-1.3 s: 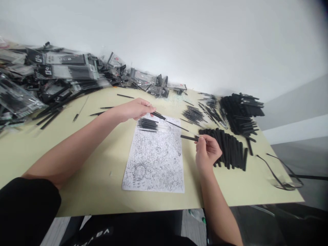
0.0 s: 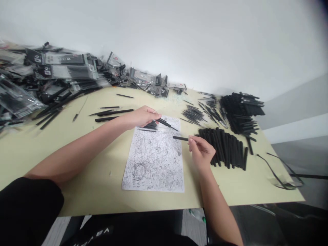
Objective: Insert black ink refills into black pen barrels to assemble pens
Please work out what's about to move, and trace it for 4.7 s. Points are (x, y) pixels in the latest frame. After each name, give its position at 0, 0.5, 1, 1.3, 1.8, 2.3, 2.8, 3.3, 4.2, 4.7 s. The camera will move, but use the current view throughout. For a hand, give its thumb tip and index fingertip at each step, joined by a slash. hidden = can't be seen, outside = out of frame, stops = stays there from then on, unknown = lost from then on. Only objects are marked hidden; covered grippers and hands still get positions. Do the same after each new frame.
black pen barrel: (183, 139) (201, 134) (192, 133) (182, 133) (183, 135) (183, 131) (183, 131) (181, 133) stops
black pen cap and tip section: (164, 122) (160, 116) (163, 120) (166, 125) (167, 126) (165, 122) (165, 122) (165, 123) stops
thin black ink refill: (173, 128) (169, 120) (172, 124) hidden hidden hidden hidden hidden hidden hidden
left hand: (164, 115)/(158, 124) (160, 110)/(155, 119) (163, 113)/(155, 120) (168, 120)/(160, 128) (167, 124)/(160, 129) (167, 118)/(160, 125) (167, 117)/(159, 124) (166, 120)/(159, 126) stops
right hand: (189, 140)/(189, 138) (213, 136)/(211, 137) (203, 135)/(201, 135) (189, 139)/(190, 135) (190, 139)/(193, 139) (190, 140)/(194, 136) (190, 140)/(192, 137) (190, 140)/(189, 142) (189, 140)/(189, 141) (186, 140)/(189, 140)

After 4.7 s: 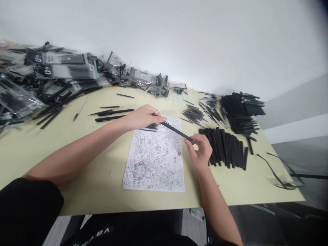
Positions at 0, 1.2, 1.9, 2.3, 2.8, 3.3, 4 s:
black pen barrel: (181, 135) (178, 138) (178, 137) (144, 109) (128, 104) (126, 106) (132, 104)
black pen cap and tip section: (166, 124) (166, 128) (167, 128) (135, 92) (124, 87) (124, 89) (129, 90)
ink refill with clear end: hidden hidden hidden (144, 85) (134, 80) (126, 76) (127, 75)
left hand: (166, 121)/(160, 126) (167, 125)/(161, 127) (167, 125)/(160, 127) (139, 88)/(129, 90) (130, 89)/(121, 87) (130, 93)/(123, 89) (134, 93)/(129, 91)
right hand: (187, 140)/(189, 140) (185, 141)/(182, 149) (182, 142)/(182, 143) (182, 141)/(183, 139) stops

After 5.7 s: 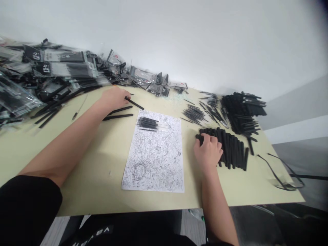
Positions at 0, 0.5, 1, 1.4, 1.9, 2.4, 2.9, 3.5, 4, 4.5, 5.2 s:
black pen barrel: (135, 104) (131, 101) (128, 113) hidden hidden hidden hidden (126, 113) stops
black pen barrel: hidden hidden (200, 142) (195, 143) (195, 142) (176, 145) (177, 144) (176, 143) (177, 143) (181, 135) (183, 133)
black pen cap and tip section: hidden hidden (198, 137) (190, 134) (193, 133) (164, 139) (167, 136) (164, 137) (164, 136) (164, 124) (164, 123)
black capped pen: hidden hidden hidden (193, 143) (194, 143) (172, 145) (173, 143) (172, 143) (174, 148) stops
left hand: (129, 102)/(129, 99) (124, 106)/(122, 103) (125, 117)/(122, 114) (130, 119)/(126, 116) (132, 120)/(128, 117) (135, 122)/(132, 119) (144, 124)/(142, 124) (158, 135)/(160, 133) (161, 138)/(161, 138) (163, 128)/(162, 127) (163, 125)/(162, 125)
right hand: (200, 141)/(203, 135) (202, 142)/(205, 136) (199, 142)/(201, 140) (192, 142)/(194, 136) (191, 140)/(195, 141) (170, 145)/(172, 140) (176, 143)/(177, 144) (176, 143)/(175, 142) (180, 142)/(178, 141) (193, 137)/(188, 147) (197, 137)/(190, 142)

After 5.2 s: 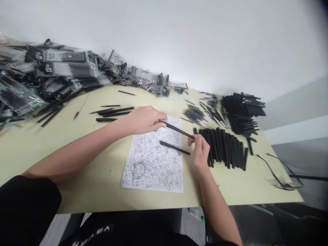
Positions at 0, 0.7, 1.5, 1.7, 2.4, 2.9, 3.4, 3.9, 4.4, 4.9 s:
black pen barrel: (183, 133) (182, 133) (183, 132) (182, 135) (194, 131) stops
black pen cap and tip section: (165, 123) (164, 122) (165, 122) (165, 124) (158, 112) (141, 99) (126, 88) (129, 88) (120, 83) (124, 85)
thin black ink refill: hidden hidden hidden hidden (169, 115) (149, 104) (130, 93) (136, 94) (131, 93) (130, 104)
ink refill with clear end: hidden hidden hidden hidden (145, 105) (125, 76) (125, 77) (127, 75) hidden hidden
left hand: (164, 124)/(162, 125) (163, 122)/(162, 122) (163, 123)/(161, 124) (164, 125)/(162, 127) (155, 110)/(150, 115) (127, 85)/(123, 86) (125, 84)/(120, 82) (132, 81)/(123, 80) (119, 75)/(113, 76) (123, 77)/(116, 79)
right hand: (197, 137)/(190, 141) (192, 137)/(187, 142) (185, 141)/(194, 131) (192, 137)/(187, 145) (196, 136)/(199, 133) (197, 136)/(199, 133) (196, 135)/(197, 133) stops

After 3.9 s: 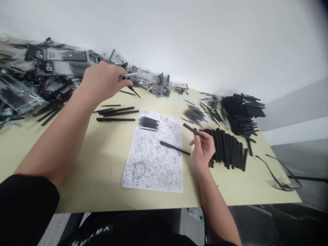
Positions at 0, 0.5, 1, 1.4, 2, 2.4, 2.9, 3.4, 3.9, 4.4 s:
black pen barrel: (194, 131) (193, 131) (193, 132) (189, 132) (181, 138) (172, 141) stops
black pen cap and tip section: (130, 87) (121, 83) (125, 84) (157, 130) (158, 142) (156, 141) (150, 145) (146, 144) hidden hidden
thin black ink refill: (136, 94) (132, 93) (130, 103) stops
left hand: (133, 81)/(124, 80) (120, 74)/(113, 76) (124, 76)/(117, 78) (160, 124)/(154, 126) (160, 138)/(156, 138) (160, 137)/(155, 136) (153, 140)/(147, 140) (149, 140)/(144, 139) (143, 130)/(145, 138) (152, 129)/(151, 138)
right hand: (196, 136)/(197, 134) (196, 137)/(197, 134) (195, 137)/(196, 134) (192, 138)/(193, 134) (186, 143)/(186, 139) (176, 146)/(174, 142) (175, 145)/(172, 142) stops

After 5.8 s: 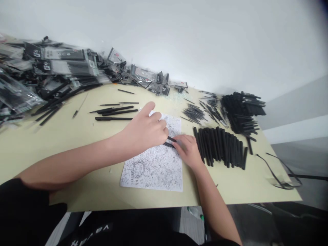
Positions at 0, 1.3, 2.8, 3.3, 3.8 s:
black pen barrel: (175, 141) (179, 135) stops
black pen cap and tip section: hidden (167, 116) (165, 122) (167, 125) (165, 125)
left hand: (157, 124)/(154, 133) (160, 112)/(157, 114) (161, 117)/(159, 118) (163, 120)/(160, 122) (163, 124)/(159, 125)
right hand: (174, 143)/(173, 141) (179, 139)/(178, 137) (178, 140)/(178, 137) (181, 139)/(182, 139) (182, 140)/(183, 138)

